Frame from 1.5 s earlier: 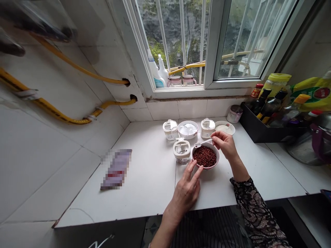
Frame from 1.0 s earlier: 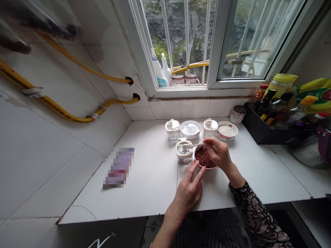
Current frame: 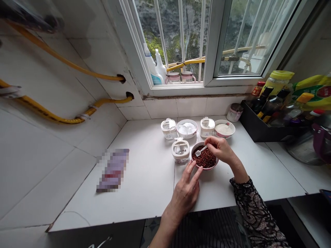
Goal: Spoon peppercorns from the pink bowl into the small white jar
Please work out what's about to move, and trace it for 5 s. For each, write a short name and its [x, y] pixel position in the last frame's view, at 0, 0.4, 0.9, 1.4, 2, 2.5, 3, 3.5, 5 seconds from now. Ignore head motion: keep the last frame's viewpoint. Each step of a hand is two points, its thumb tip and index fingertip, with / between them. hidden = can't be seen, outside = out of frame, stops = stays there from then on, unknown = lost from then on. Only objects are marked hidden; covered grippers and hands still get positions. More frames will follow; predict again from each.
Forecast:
small white plastic spoon: [202, 151] [202, 151] [204, 149] [204, 148] [188, 146] [203, 147] stops
right hand: [206, 144]/[204, 147] [208, 145]/[205, 149] [210, 142]/[209, 144] [211, 141]/[210, 143] [198, 144]/[195, 146] [210, 142]/[207, 146] [208, 143]/[206, 146] [209, 142]/[207, 143] [210, 141]/[208, 143]

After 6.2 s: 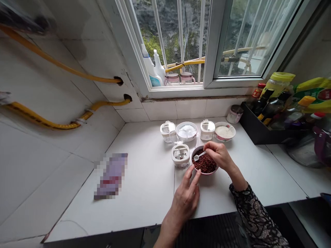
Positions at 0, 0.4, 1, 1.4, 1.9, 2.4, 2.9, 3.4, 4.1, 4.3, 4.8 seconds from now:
small white plastic spoon: [200, 155] [202, 155] [202, 153] [202, 153] [189, 150] [203, 153] [202, 154] [203, 156] [202, 148] [193, 149] [204, 147]
right hand: [207, 149]/[205, 152] [208, 150]/[206, 153] [210, 147]/[208, 149] [211, 147]/[209, 148] [200, 149]/[199, 150] [210, 148]/[208, 152] [209, 148]/[208, 149] [209, 151]/[208, 153] [211, 144]/[210, 145] [203, 146]/[202, 148] [214, 144]/[211, 147]

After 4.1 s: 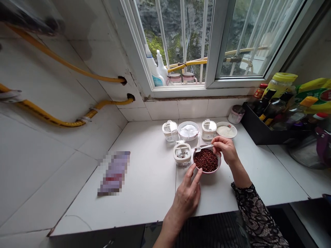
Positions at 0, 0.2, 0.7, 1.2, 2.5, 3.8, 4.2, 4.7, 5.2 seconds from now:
small white plastic spoon: [204, 147] [194, 148] [205, 146] [207, 153] [210, 149] [192, 149] [208, 152] [206, 150] [191, 151]
right hand: [212, 144]/[211, 144] [204, 145]/[203, 147] [215, 144]/[213, 146] [215, 148]/[213, 150] [218, 145]/[215, 148] [204, 147]/[201, 150] [215, 147]/[212, 151] [216, 145]/[213, 147] [201, 149]/[198, 151]

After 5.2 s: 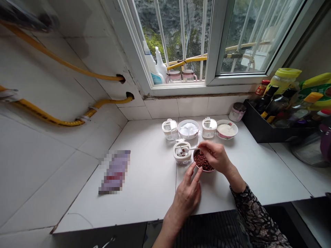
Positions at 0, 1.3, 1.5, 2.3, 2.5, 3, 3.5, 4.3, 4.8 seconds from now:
small white plastic spoon: [191, 149] [205, 151] [204, 150] [205, 152] [204, 148] [195, 146] [205, 152] [202, 145] [202, 145]
right hand: [202, 147]/[199, 150] [212, 146]/[210, 149] [212, 146]/[210, 148] [214, 146]/[212, 148] [212, 143]/[211, 145] [207, 145]/[203, 148] [212, 147]/[210, 152] [212, 141]/[210, 143] [213, 143]/[209, 146]

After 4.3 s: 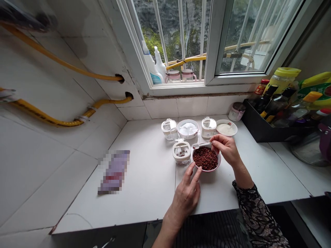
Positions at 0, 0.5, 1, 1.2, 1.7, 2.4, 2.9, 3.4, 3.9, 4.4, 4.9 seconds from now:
small white plastic spoon: [202, 145] [202, 145] [205, 149] [206, 148] [198, 144] [207, 145] [205, 147] [204, 149] [206, 146] [191, 147] [207, 145]
right hand: [211, 141]/[209, 143] [212, 142]/[208, 146] [213, 145]/[209, 149] [215, 144]/[212, 147] [209, 141]/[206, 143] [215, 143]/[211, 146] [213, 143]/[210, 146] [213, 145]/[209, 148] [215, 142]/[212, 144] [202, 146]/[197, 148] [216, 142]/[212, 145]

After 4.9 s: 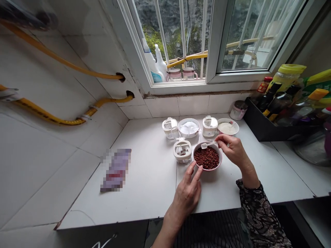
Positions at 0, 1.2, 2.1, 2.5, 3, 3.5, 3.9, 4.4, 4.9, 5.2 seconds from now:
small white plastic spoon: [208, 144] [200, 142] [204, 150] [205, 147] [205, 148] [191, 149] [206, 150] stops
right hand: [217, 141]/[214, 144] [210, 140]/[207, 141] [212, 145]/[209, 148] [214, 143]/[211, 146] [213, 143]/[212, 144] [202, 146]/[197, 149] [214, 145]/[210, 149] [213, 145]/[210, 147] stops

